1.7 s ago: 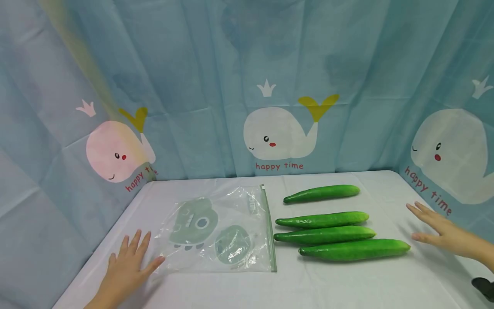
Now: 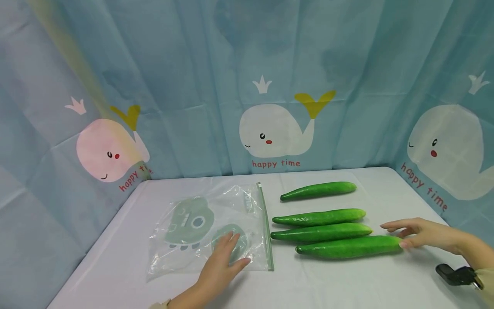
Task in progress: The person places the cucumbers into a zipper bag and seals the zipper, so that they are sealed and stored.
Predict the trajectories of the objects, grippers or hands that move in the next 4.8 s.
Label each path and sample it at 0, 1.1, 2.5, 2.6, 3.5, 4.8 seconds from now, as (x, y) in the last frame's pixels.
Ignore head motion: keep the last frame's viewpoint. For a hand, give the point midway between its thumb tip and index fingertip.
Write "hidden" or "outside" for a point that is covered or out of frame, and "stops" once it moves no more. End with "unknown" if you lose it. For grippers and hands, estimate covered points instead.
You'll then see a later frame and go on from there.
green cucumber: (352, 248) (351, 248) (350, 250) (347, 249) (317, 241) (295, 246)
left hand: (240, 250) (264, 239) (254, 237) (252, 237) (251, 240) (245, 235)
right hand: (386, 237) (381, 243) (384, 244) (381, 242) (351, 237) (324, 241)

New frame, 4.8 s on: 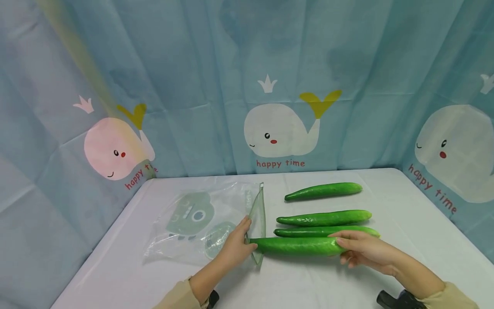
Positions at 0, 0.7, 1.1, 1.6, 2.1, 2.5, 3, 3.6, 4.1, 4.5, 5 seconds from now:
green cucumber: (299, 246) (287, 248) (280, 250) (274, 252) (268, 252) (263, 253) (261, 254) (255, 256) (250, 256) (246, 255) (243, 256)
right hand: (328, 242) (317, 242) (312, 238) (307, 247) (300, 248) (295, 248) (292, 250) (287, 251) (283, 251) (281, 251) (277, 251)

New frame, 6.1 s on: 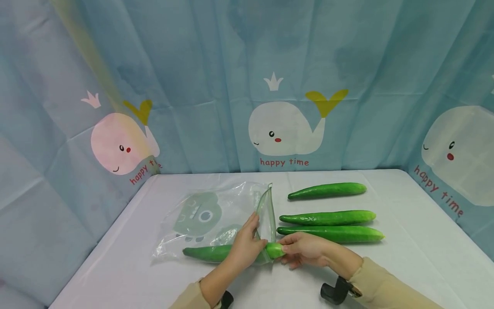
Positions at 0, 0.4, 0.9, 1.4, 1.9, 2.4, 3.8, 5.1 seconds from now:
green cucumber: (235, 253) (230, 252) (223, 252) (217, 252) (212, 251) stops
right hand: (273, 251) (269, 248) (264, 250) (258, 251) (257, 250) (279, 238) (328, 230) (335, 236)

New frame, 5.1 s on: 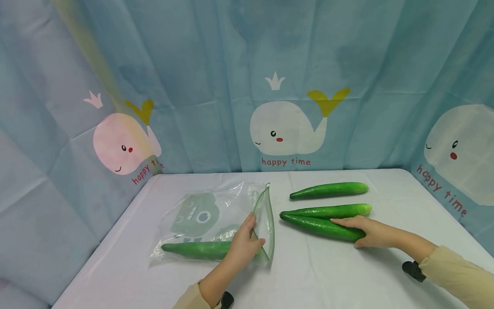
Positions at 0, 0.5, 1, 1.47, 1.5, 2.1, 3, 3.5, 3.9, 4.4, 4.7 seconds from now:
green cucumber: (326, 227) (326, 231) (326, 225) (322, 223) (321, 222) (316, 221) (311, 218) (306, 211) (298, 221) (287, 220) (280, 225)
right hand: (337, 236) (342, 238) (342, 233) (340, 229) (340, 229) (335, 225) (334, 218) (331, 210) (327, 205) (316, 210) (308, 214)

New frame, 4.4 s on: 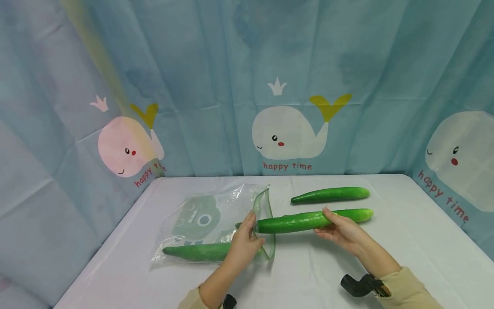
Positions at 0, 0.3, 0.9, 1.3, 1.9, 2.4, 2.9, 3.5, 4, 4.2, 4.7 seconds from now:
green cucumber: (288, 223) (281, 229) (271, 229) (269, 229) (265, 230) (262, 230) (258, 231) (256, 229) stops
right hand: (317, 214) (309, 218) (299, 219) (297, 220) (292, 221) (289, 222) (285, 222) stops

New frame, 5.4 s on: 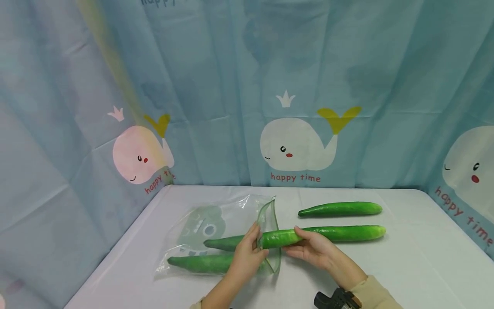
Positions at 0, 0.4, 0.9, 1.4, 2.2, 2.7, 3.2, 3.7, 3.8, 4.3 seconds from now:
green cucumber: (256, 240) (253, 243) (246, 243) (240, 245) (229, 244) (223, 245) (219, 246) stops
right hand: (286, 234) (285, 234) (276, 236) (270, 238) (264, 240) (259, 244) (260, 248) (259, 248) (261, 248) (290, 234)

